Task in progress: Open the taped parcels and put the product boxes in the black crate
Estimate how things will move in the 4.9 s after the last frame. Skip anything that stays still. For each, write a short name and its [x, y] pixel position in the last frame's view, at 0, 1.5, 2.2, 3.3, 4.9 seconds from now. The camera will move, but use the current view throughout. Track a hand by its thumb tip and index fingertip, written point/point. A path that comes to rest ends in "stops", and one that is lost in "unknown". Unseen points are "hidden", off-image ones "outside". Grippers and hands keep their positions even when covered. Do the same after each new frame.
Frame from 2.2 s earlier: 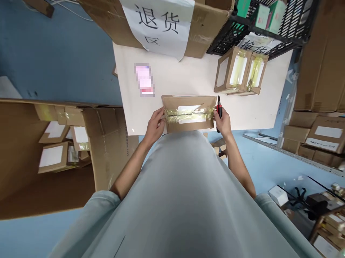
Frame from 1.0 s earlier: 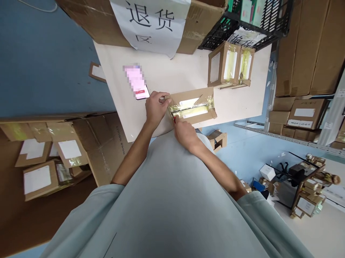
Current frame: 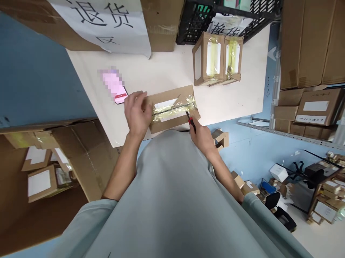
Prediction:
long taped cardboard parcel: [172, 109] [167, 110] [168, 111] [174, 110] [180, 108]
red and black utility knife: [191, 122] hidden hidden [211, 108] hidden
left hand: [154, 103]/[151, 94] [188, 108]/[188, 101] [190, 110]/[192, 105] [157, 110]/[145, 97] [157, 117]/[154, 108]
right hand: [190, 126]/[189, 116] [200, 113]/[199, 102] [197, 119]/[197, 108] [208, 111]/[208, 108] [198, 100]/[198, 90]

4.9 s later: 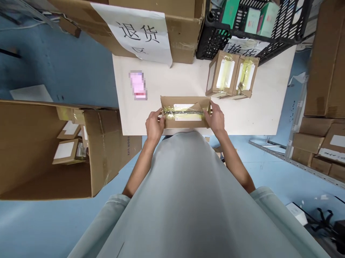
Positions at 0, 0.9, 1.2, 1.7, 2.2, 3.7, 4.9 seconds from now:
long taped cardboard parcel: [185, 113] [185, 109] [186, 109] [187, 109] [188, 112] [177, 112] [196, 115]
red and black utility knife: hidden [217, 126] [217, 126] [217, 126] [215, 118] [169, 114] [189, 115]
left hand: [164, 116]/[163, 108] [165, 117]/[165, 105] [165, 117]/[166, 103] [172, 116]/[175, 107] [170, 115]/[172, 112] [166, 117]/[150, 104] [178, 116]/[173, 105]
right hand: [204, 109]/[206, 100] [200, 107]/[195, 99] [200, 107]/[197, 102] [200, 105]/[196, 100] [213, 120]/[218, 117] [175, 116]/[176, 113] [201, 117]/[195, 117]

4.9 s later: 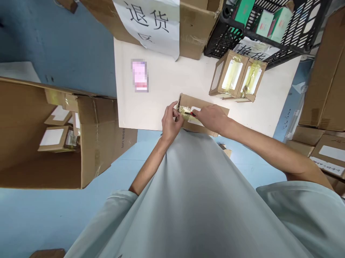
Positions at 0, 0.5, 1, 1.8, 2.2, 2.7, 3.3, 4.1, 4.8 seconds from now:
long taped cardboard parcel: [199, 115] [209, 109] [212, 108] [214, 113] [202, 108] [193, 111] [190, 116] [185, 108] [188, 102]
red and black utility knife: [193, 114] [216, 118] [217, 123] [220, 131] [235, 116] [216, 116] [218, 123] stops
left hand: [180, 114]/[177, 102] [179, 111]/[176, 101] [179, 112]/[176, 102] [176, 109]/[175, 100] [166, 110]/[165, 101] [158, 114]/[162, 106] [160, 121]/[173, 114] [152, 128]/[161, 123] [158, 111]/[151, 93]
right hand: [205, 117]/[198, 116] [223, 123]/[218, 118] unknown

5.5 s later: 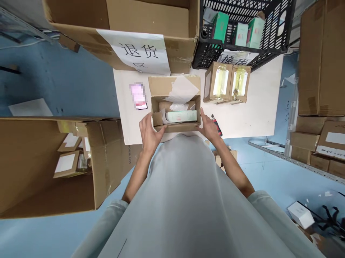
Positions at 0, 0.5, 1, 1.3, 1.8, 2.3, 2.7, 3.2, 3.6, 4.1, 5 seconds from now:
green product box with pink picture: [181, 116] [187, 116] [184, 113] [181, 111] [180, 108] [190, 105] [186, 111] [185, 104] [188, 101] [195, 99] [190, 97]
left hand: [165, 125]/[153, 111] [183, 120]/[186, 110] [182, 119]/[185, 110] [178, 117]/[182, 110] [180, 114]/[186, 110] [170, 79]/[164, 54] [176, 79]/[181, 73] [179, 76]/[175, 75] [183, 75]/[176, 72] [182, 70]/[174, 59] [183, 79]/[177, 66]
right hand: [198, 127]/[199, 107] [198, 127]/[196, 110] [197, 126]/[195, 109] [197, 126]/[199, 107] [195, 119]/[189, 102] [196, 123]/[193, 112] [197, 129]/[189, 125] [197, 123]/[199, 109] [188, 126]/[196, 106] [197, 120]/[202, 105] [207, 115]/[198, 107]

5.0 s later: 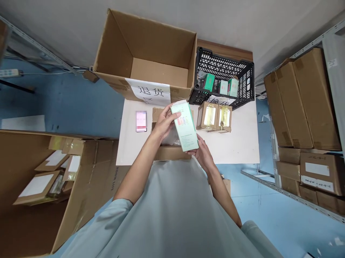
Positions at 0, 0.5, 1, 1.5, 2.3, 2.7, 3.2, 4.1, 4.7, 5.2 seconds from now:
green product box with pink picture: [185, 126] [186, 126] [191, 128] [187, 127] [199, 125] [204, 121] [219, 79] [217, 86] stops
left hand: [181, 114]/[177, 105] [185, 115]/[177, 106] [184, 121]/[184, 115] [188, 123]/[183, 117] [198, 131]/[191, 124] [210, 131]/[200, 119] [232, 86]/[224, 80] [194, 127]/[191, 125] [155, 141]/[152, 138] [156, 144]/[157, 140]
right hand: [197, 140]/[191, 133] [185, 145]/[193, 132] [200, 141]/[197, 142] [201, 141]/[197, 137] [207, 137]/[202, 133] [218, 129]/[212, 124] [233, 88]/[229, 83] [223, 119]/[218, 119] [191, 138]/[193, 136] [190, 146]/[191, 146]

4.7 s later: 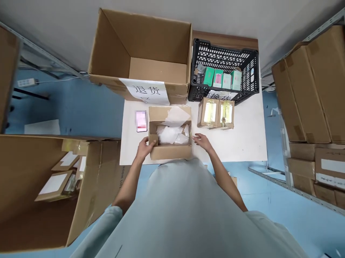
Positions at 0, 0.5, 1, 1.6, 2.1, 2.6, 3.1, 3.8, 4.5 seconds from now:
long taped cardboard parcel: [170, 135] [176, 139] [190, 154] [234, 209] outside hidden hidden hidden hidden
left hand: [155, 140]/[152, 137] [155, 144]/[156, 139] [170, 156]/[172, 148] [229, 204]/[228, 196] [236, 255]/[237, 249] [228, 211]/[227, 205] [204, 171]/[203, 165] [196, 140]/[194, 137] [228, 131]/[225, 131]
right hand: [191, 136]/[193, 134] [190, 145]/[192, 144] [204, 174]/[204, 170] [244, 250]/[235, 236] outside [245, 230]/[238, 222] [228, 174]/[226, 170] [222, 127]/[221, 124] [228, 106]/[225, 99]

